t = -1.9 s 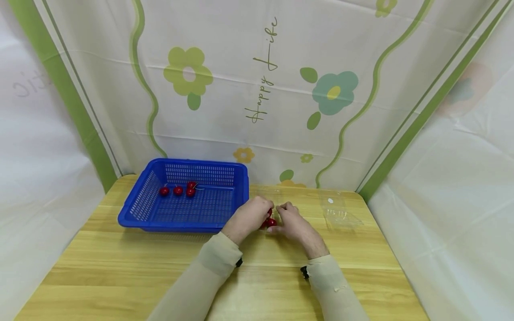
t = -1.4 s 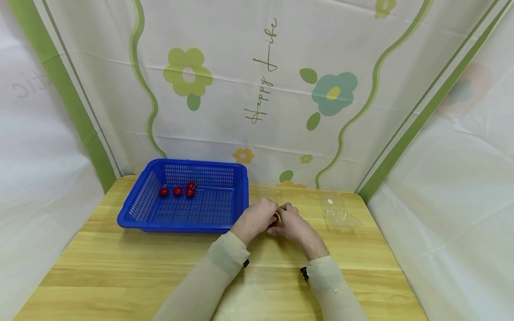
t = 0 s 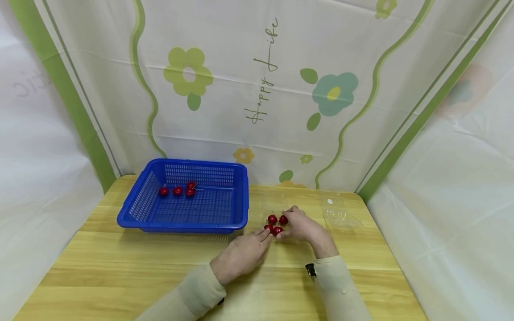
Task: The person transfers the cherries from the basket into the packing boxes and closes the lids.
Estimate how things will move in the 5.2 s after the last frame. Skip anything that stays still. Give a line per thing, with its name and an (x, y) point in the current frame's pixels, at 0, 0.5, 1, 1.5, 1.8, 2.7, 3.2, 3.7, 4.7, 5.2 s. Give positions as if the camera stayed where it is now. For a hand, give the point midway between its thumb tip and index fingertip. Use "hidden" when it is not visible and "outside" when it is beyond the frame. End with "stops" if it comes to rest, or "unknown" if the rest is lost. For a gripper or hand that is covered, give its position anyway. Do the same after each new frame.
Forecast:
right hand: (280, 226) (280, 210) (276, 195) (276, 194) (275, 193) (280, 183) (281, 182) (280, 184) (276, 205) (275, 213)

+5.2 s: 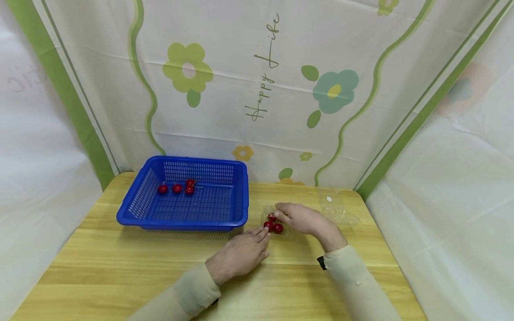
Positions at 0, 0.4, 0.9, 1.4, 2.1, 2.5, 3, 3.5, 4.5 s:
left hand: (268, 247) (263, 249) (261, 243) (265, 225) (265, 221) (263, 220) (262, 220) (263, 220) (274, 226)
right hand: (275, 211) (273, 218) (275, 225) (275, 225) (278, 224) (286, 224) (288, 222) (289, 222) (281, 218)

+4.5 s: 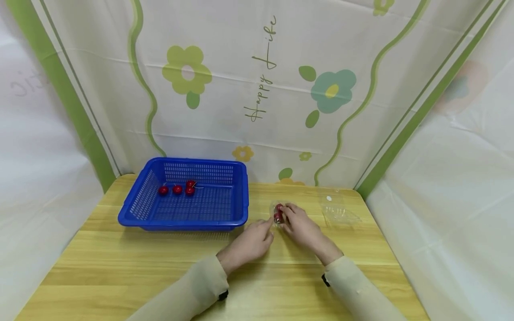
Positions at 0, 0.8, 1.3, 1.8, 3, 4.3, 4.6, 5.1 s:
clear plastic clamshell box: (281, 215) (282, 206) (281, 201) (279, 194) (303, 191) stops
clear clamshell box with white sticker: (337, 210) (337, 210) (337, 210) (337, 210) (337, 210) (341, 206) (337, 203) (320, 199)
left hand: (273, 226) (250, 214) (234, 225) (232, 228) stops
right hand: (281, 217) (282, 208) (281, 202) (278, 195) (314, 193) (337, 203) (334, 201) (315, 199)

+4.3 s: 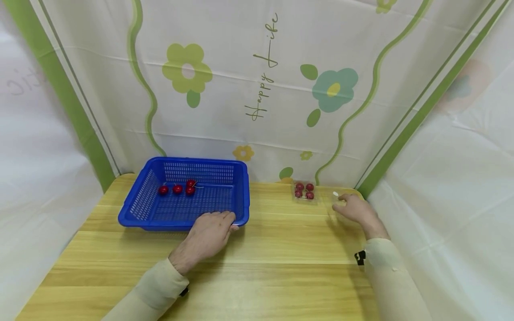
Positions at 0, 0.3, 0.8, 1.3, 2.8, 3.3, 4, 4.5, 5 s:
clear clamshell box with white sticker: (343, 206) (339, 203) (322, 199) (298, 200) (269, 208) stops
left hand: (232, 229) (232, 229) (232, 229) (232, 230) (232, 229) (232, 229) (232, 229) (234, 226) (219, 208)
right hand: (338, 203) (335, 200) (317, 199) (294, 203) (263, 208) (276, 208) (278, 218) stops

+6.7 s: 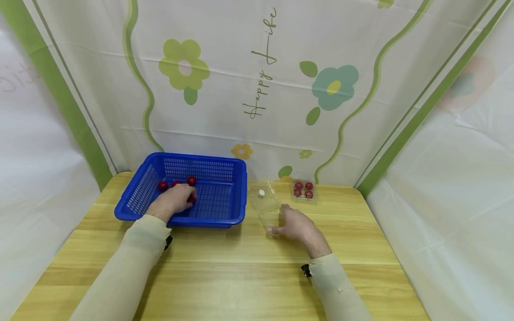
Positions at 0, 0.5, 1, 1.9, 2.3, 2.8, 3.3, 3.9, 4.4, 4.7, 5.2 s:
red cherry: (191, 199) (195, 199) (206, 197) (225, 198) (232, 198) (251, 204) (266, 211) (271, 214) (275, 217) stops
left hand: (192, 203) (198, 203) (209, 200) (225, 201) (234, 201) (252, 207) (265, 214) (271, 217) (270, 213) (266, 207) (248, 193)

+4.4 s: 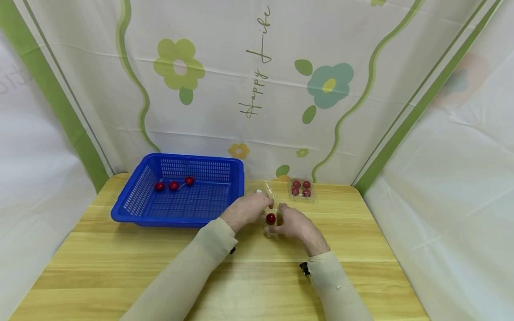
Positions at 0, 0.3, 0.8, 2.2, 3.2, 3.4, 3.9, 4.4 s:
red cherry: (159, 186) (159, 186) (159, 186) hidden hidden (163, 194) (165, 195) (172, 193)
left hand: (268, 212) (263, 207) (245, 192) (180, 179) (163, 194) (160, 199) (164, 202) (175, 199)

